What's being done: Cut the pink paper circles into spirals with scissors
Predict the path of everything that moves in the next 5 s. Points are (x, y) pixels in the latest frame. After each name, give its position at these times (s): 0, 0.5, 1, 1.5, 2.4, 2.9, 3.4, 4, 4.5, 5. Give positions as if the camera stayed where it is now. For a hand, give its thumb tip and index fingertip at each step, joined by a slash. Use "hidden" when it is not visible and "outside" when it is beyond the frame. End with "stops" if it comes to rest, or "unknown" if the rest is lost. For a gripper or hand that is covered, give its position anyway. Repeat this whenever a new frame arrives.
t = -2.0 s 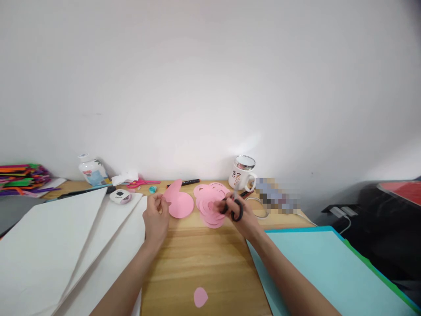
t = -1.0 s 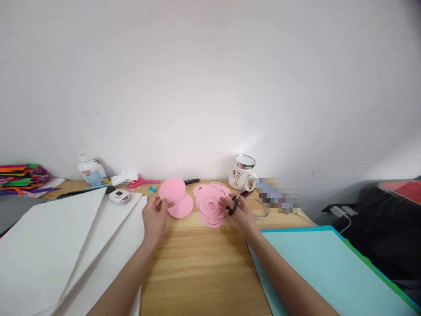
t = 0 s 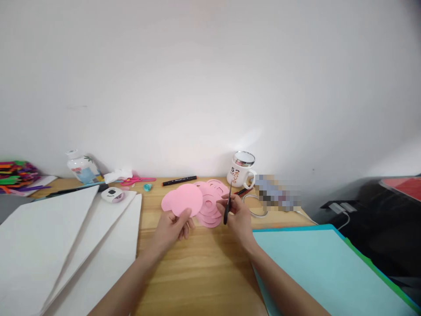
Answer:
black-handled scissors: (228, 204) (221, 206) (224, 205) (230, 199) (207, 226) (205, 230) (207, 231) (203, 227) (203, 229) (206, 236)
pink paper circle: (187, 200) (183, 199) (183, 199) (181, 200) (182, 197) (181, 205) (183, 208) stops
pink paper spiral: (209, 205) (208, 204) (208, 197) (213, 194) (209, 197) stops
left hand: (193, 210)/(193, 230) (190, 208)/(192, 224) (189, 207)/(190, 224) (188, 207)/(189, 224) (190, 208)/(194, 218) (194, 214)/(193, 230) (193, 216)/(192, 229) (192, 218)/(188, 234) (191, 217)/(190, 220) (194, 219)/(192, 233)
right hand: (217, 205)/(222, 200) (221, 209)/(220, 201) (219, 203)/(220, 199) (221, 199)/(226, 196) (198, 242)/(199, 222) (195, 245)/(198, 227) (198, 243)/(201, 231) (196, 234)/(197, 233) (195, 242)/(200, 236) (194, 247)/(199, 236)

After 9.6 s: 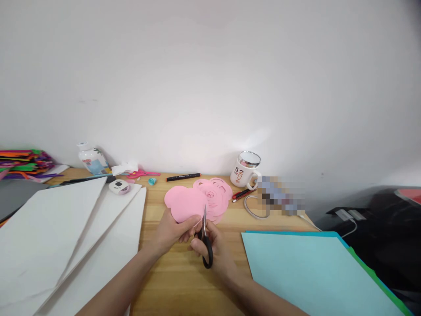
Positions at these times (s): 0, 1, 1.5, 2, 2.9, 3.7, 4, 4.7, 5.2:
left hand: (199, 217)/(193, 228) (200, 220)/(191, 232) (198, 220)/(189, 231) (199, 219)/(191, 233) (198, 219)/(188, 233) (198, 220)/(189, 232) (198, 219)/(188, 233) (196, 217)/(183, 232) (198, 218)/(190, 228)

